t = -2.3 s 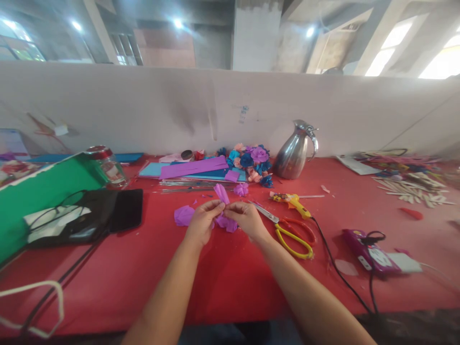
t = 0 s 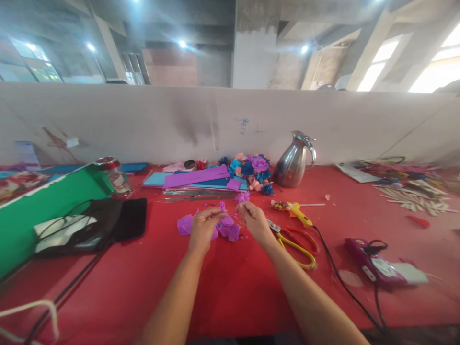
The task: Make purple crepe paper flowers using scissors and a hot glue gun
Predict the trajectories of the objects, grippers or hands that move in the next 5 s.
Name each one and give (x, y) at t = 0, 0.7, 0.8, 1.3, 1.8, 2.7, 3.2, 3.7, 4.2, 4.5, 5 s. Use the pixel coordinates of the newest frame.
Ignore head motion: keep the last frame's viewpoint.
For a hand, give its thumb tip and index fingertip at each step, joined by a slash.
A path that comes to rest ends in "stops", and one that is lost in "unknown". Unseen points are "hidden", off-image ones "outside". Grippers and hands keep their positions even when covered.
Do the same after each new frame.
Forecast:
right hand: (239, 206)/(237, 214) (226, 221)/(222, 225) (228, 220)/(224, 225) (229, 221)/(233, 230) (231, 223)/(232, 230) (228, 219)/(225, 222) (229, 218)/(225, 220) (229, 218)/(224, 221) (227, 220)/(227, 228) stops

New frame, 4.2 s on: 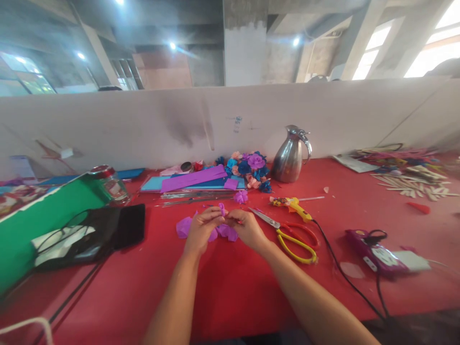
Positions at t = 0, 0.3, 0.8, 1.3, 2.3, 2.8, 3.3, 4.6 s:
rolled purple crepe paper flower bud: (222, 209) (223, 212) (221, 213) (220, 212) (217, 207) (199, 196) (197, 201) (197, 207)
left hand: (225, 218)/(226, 215) (225, 221)/(225, 220) (225, 219)/(222, 220) (224, 221)/(224, 220) (222, 212)/(222, 212) (204, 203)/(202, 205) (200, 213)/(199, 215) (206, 219)/(202, 217)
right hand: (224, 220)/(225, 228) (224, 222)/(223, 230) (223, 222)/(223, 230) (223, 224)/(222, 230) (234, 214)/(228, 211) (240, 214)/(234, 212) (228, 228)/(225, 225) (219, 239)/(215, 238)

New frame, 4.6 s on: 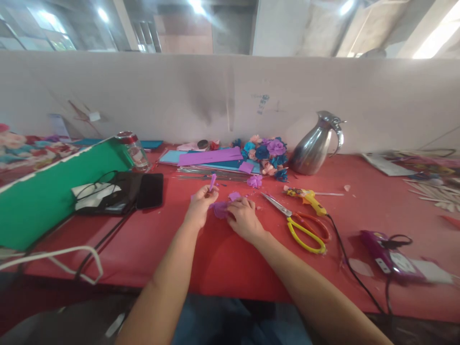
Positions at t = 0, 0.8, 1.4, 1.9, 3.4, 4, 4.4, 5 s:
rolled purple crepe paper flower bud: (212, 182) (209, 187) (213, 197) (219, 202) (225, 204) (225, 203) stops
purple crepe paper petal: (234, 196) (234, 196) (234, 196) (234, 196) (234, 196) (239, 187) (246, 194) (253, 220)
left hand: (219, 195)/(215, 192) (218, 192)/(215, 192) (226, 202)/(225, 201) (228, 206)/(227, 205) (233, 206)/(230, 209) (223, 206)/(231, 203) unknown
right hand: (229, 215)/(225, 214) (246, 205)/(242, 203) (244, 209)/(241, 208) (245, 210)/(240, 207) (243, 197)/(243, 198) (245, 191)/(245, 187) (245, 200)/(246, 197) (303, 198)/(306, 195)

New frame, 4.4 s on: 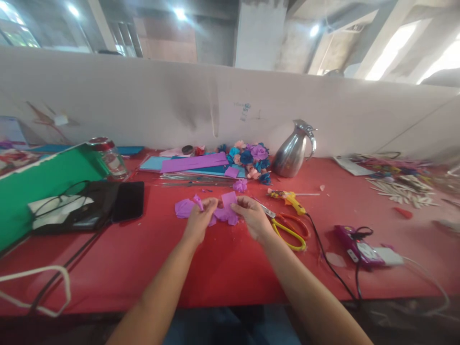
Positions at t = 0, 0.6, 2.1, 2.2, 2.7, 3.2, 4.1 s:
purple crepe paper petal: (229, 200) (237, 225) (229, 244) stops
yellow hot glue gun: (290, 198) (291, 196) (264, 247) (264, 246) (266, 244) (268, 240) hidden
right hand: (231, 206)/(232, 203) (285, 201)/(288, 197) (262, 258)/(275, 267) (262, 258)/(272, 267) (265, 253)/(273, 261) (266, 251)/(276, 260) unknown

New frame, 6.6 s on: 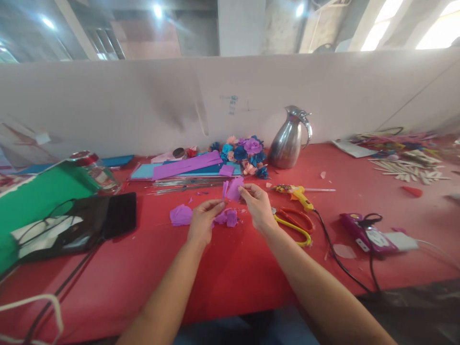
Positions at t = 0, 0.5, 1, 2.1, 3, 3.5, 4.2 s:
right hand: (239, 187)/(240, 191) (239, 187)/(239, 191) (236, 190)/(237, 194) (234, 191)/(234, 195) (237, 199)/(232, 198) (244, 193)/(241, 187) (226, 204)/(223, 205)

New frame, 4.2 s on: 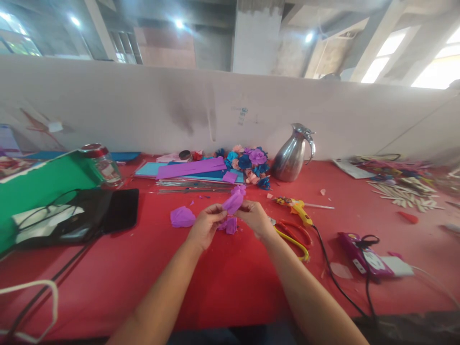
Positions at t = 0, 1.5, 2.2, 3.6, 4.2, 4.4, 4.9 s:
left hand: (229, 214)/(225, 212) (229, 209)/(227, 208) (228, 210)/(229, 212) (233, 211)/(230, 211) (228, 208)/(227, 211) (224, 206)/(225, 208) (229, 209)/(229, 211)

